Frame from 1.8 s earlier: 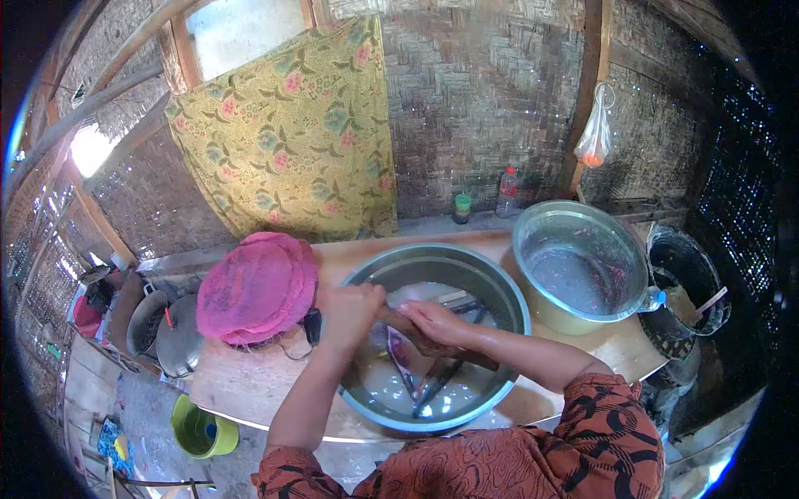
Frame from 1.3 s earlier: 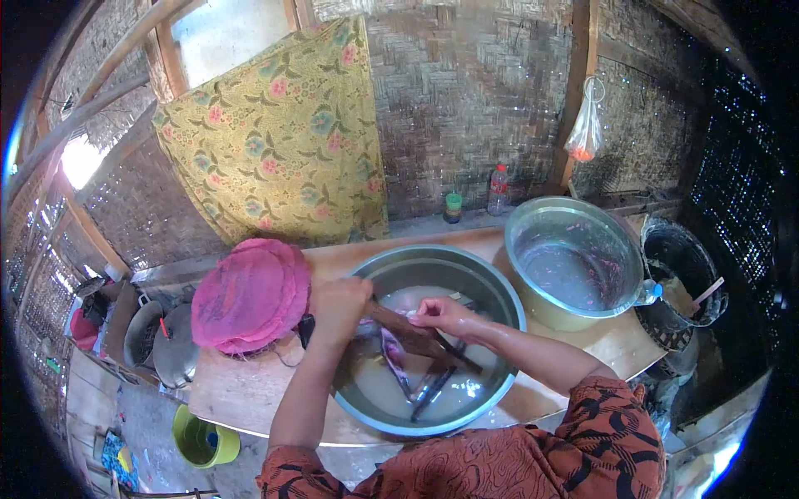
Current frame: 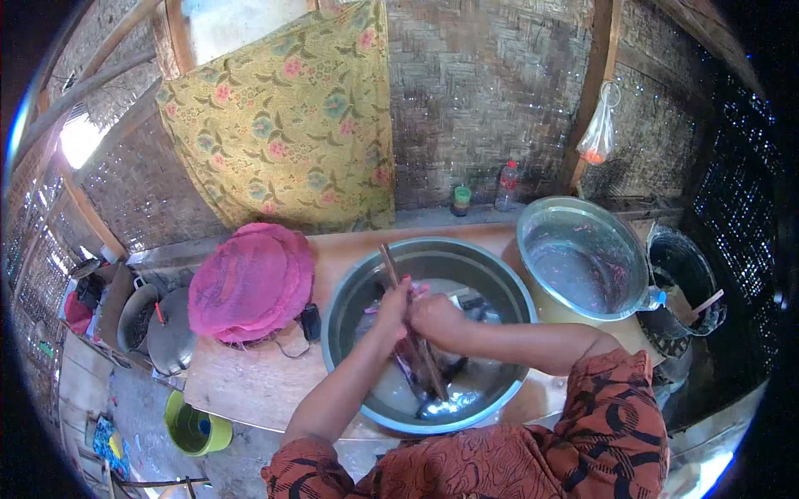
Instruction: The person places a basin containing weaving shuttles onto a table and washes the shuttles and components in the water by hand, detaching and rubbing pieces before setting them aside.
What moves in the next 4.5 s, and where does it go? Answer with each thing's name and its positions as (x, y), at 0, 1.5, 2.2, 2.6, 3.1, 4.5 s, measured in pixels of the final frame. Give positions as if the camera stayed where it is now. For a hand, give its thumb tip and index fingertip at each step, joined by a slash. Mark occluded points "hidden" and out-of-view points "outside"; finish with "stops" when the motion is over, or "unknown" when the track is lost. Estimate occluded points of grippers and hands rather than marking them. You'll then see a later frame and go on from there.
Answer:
wooden shuttle with white tube: (413, 322) (421, 332) (314, 347) (225, 299) (232, 302) (232, 302)
left hand: (408, 277)/(416, 282) (392, 363)/(387, 358) (296, 383)/(294, 375) (232, 307)/(226, 301) (431, 373)/(429, 368) (445, 367)/(432, 366)
right hand: (424, 321)/(418, 313) (476, 223)/(470, 242) (461, 239)/(469, 257) (437, 321)/(442, 323) (459, 345)/(458, 340) (446, 348)/(452, 344)

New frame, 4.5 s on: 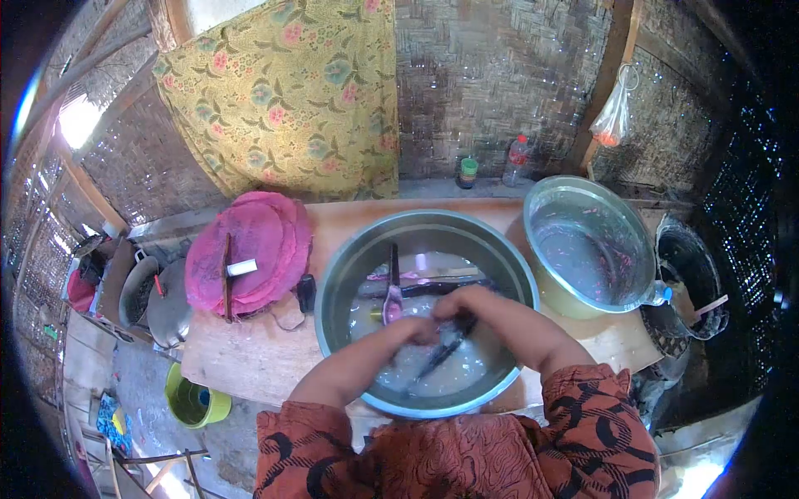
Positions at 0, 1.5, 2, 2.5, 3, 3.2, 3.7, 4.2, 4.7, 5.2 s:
dark wooden shuttle with silver tube: (446, 348) (407, 344) (426, 300) (419, 277) (427, 275) (427, 277) (432, 296) (418, 301) (381, 272) (386, 288)
dark wooden shuttle with pink tube: (424, 288) (440, 286) hidden hidden hidden hidden hidden hidden (425, 382) (425, 382)
left hand: (442, 346)/(428, 345) (427, 296)/(432, 288) (404, 306)/(387, 268) (426, 313)/(424, 308) (435, 313)/(438, 299) (434, 315)/(438, 305) (440, 326)/(436, 318) (400, 275)/(417, 307) (405, 289)/(405, 278) (411, 286)/(412, 271)
right hand: (444, 327)/(450, 323) (415, 361)/(421, 350) (397, 256)/(405, 285) (423, 279)/(416, 253) (447, 295)/(446, 279) (445, 298)/(444, 283) (440, 314)/(433, 294) (429, 311)/(429, 294) (429, 354)/(436, 356) (369, 290)/(373, 293)

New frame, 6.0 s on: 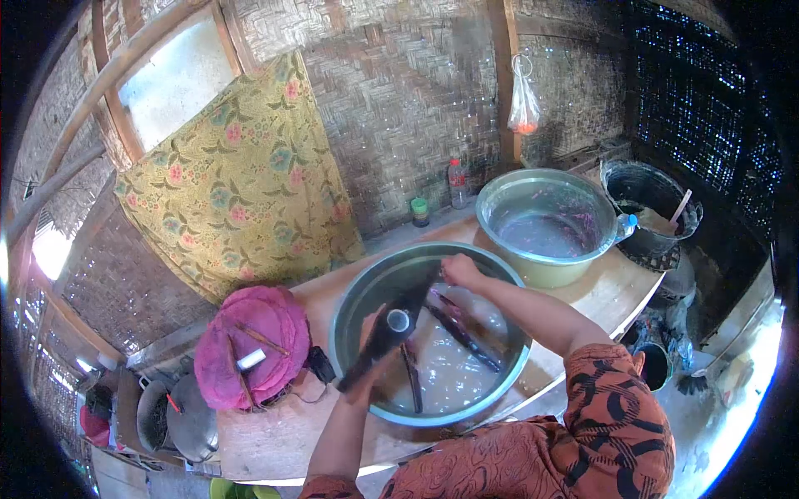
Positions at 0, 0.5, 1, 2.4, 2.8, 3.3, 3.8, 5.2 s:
dark wooden shuttle with silver tube: (397, 322) (390, 311) (396, 292) (396, 276) (395, 288) (400, 299) (386, 294) (412, 292)
left hand: (405, 320)/(401, 315) (382, 315)/(384, 309) (399, 319)/(386, 304) (396, 270)/(384, 262) (407, 281)/(397, 271) (412, 290)/(403, 288) (373, 276)/(384, 271) (397, 269)/(376, 258)
right hand: (440, 271)/(441, 279) (450, 323)/(449, 323) (439, 284)/(439, 288) (419, 280)/(428, 307) (405, 277)/(405, 272) (450, 286)/(446, 289) (372, 259)/(364, 271) (442, 278)/(438, 283)

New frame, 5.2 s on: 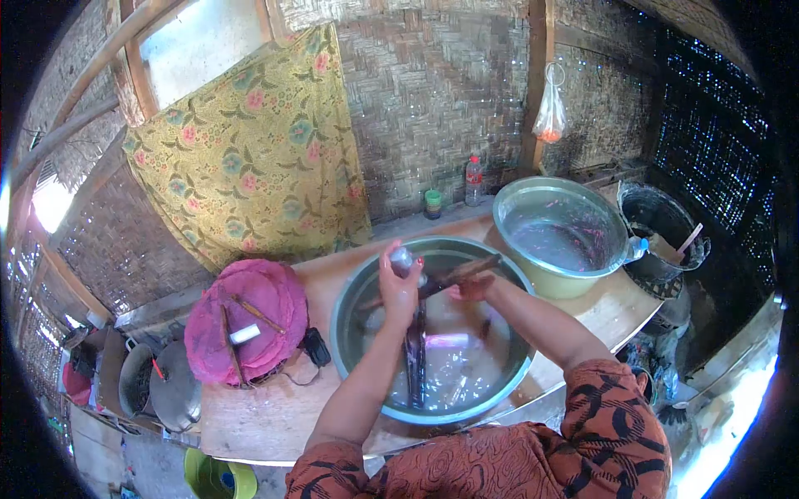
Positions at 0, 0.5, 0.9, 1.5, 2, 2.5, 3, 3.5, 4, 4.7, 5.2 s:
dark wooden shuttle with silver tube: (422, 284) (404, 291) (411, 289) (432, 276) (408, 291) (243, 311) (255, 328) stops
dark wooden shuttle with pink tube: (421, 349) (421, 349) (421, 349) (421, 349) (421, 349) (421, 349) (445, 355) (441, 334) (442, 322) (433, 334) (419, 333)
left hand: (413, 260)/(393, 246) (386, 278)/(401, 271) (373, 284)/(395, 281) (428, 274)/(411, 256) (412, 286)/(399, 270) (247, 292)/(234, 276) (420, 318)/(422, 319) (420, 285)/(425, 300) (436, 269)/(427, 257) (445, 303)/(446, 308) (396, 268)/(411, 284)
right hand: (453, 275)/(448, 279) (394, 265)/(397, 280) (421, 294)/(425, 284) (443, 266)/(433, 274) (448, 255)/(439, 275) (448, 294)/(447, 296) (422, 318)/(429, 319) (422, 308)/(422, 312) (432, 267)/(420, 281) (448, 283)/(449, 291) (410, 321)/(413, 295)

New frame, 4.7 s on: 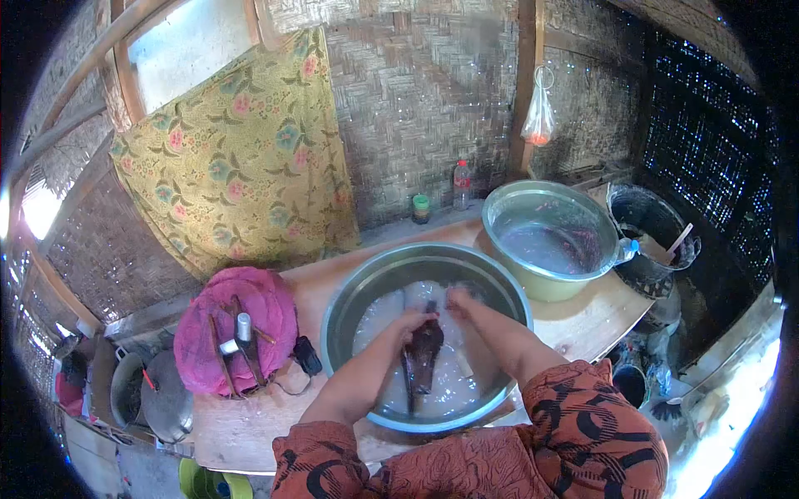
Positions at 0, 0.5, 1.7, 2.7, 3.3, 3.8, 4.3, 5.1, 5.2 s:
dark wooden shuttle with pink tube: (426, 342) (413, 342) (407, 313) (406, 299) (403, 295) (378, 300) (379, 316) (374, 323) (374, 320)
long pink-stained wooden stick: (461, 356) hidden hidden hidden hidden (463, 328) (446, 272) (434, 289) (435, 279)
left hand: (436, 309)/(437, 314) (386, 275)/(401, 291) (362, 249)/(381, 264) (373, 250)/(383, 270) (349, 242)/(364, 257) (334, 246)/(348, 257) (337, 248)/(359, 264) (350, 248)/(367, 267) (349, 248)/(367, 267)
right hand: (438, 288)/(439, 296) (402, 329)/(404, 302) (421, 313)/(422, 315) (428, 296)/(428, 320) (433, 311)/(438, 336) (450, 323)/(447, 313) (420, 277)/(412, 269) (406, 298)/(382, 293) (408, 291)/(384, 285)

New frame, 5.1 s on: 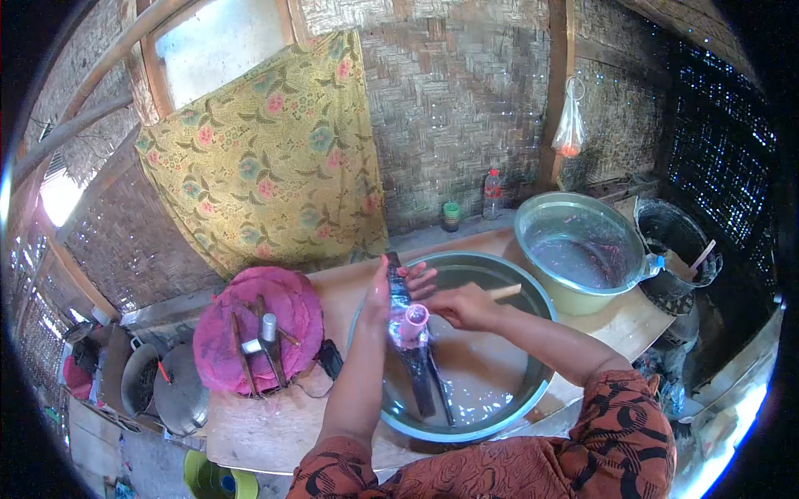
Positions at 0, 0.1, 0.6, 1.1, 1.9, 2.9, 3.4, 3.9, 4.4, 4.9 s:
dark wooden shuttle with pink tube: (411, 332) (411, 329) (404, 318) (400, 295) (406, 298) (416, 314) (443, 323) (426, 318) (430, 322) (477, 300)
long pink-stained wooden stick: (468, 299) (470, 289) (477, 308) (478, 320) (474, 357) (478, 392) stops
left hand: (386, 255)/(403, 275) (385, 255)/(403, 274) (356, 253)/(377, 268) (321, 263)/(350, 269) (348, 273)/(370, 277) (364, 256)/(384, 271) (429, 273)/(438, 285) (403, 261)/(415, 275) (396, 260)/(413, 277) (479, 343)/(474, 320)
right hand: (441, 307)/(418, 301) (444, 301)/(420, 293) (444, 308)/(430, 297) (450, 313)/(442, 303) (442, 330)/(439, 328) (447, 284)/(444, 287) (454, 338)/(461, 341) (454, 302)/(449, 308) (438, 319)/(439, 315) (485, 323)/(488, 320)

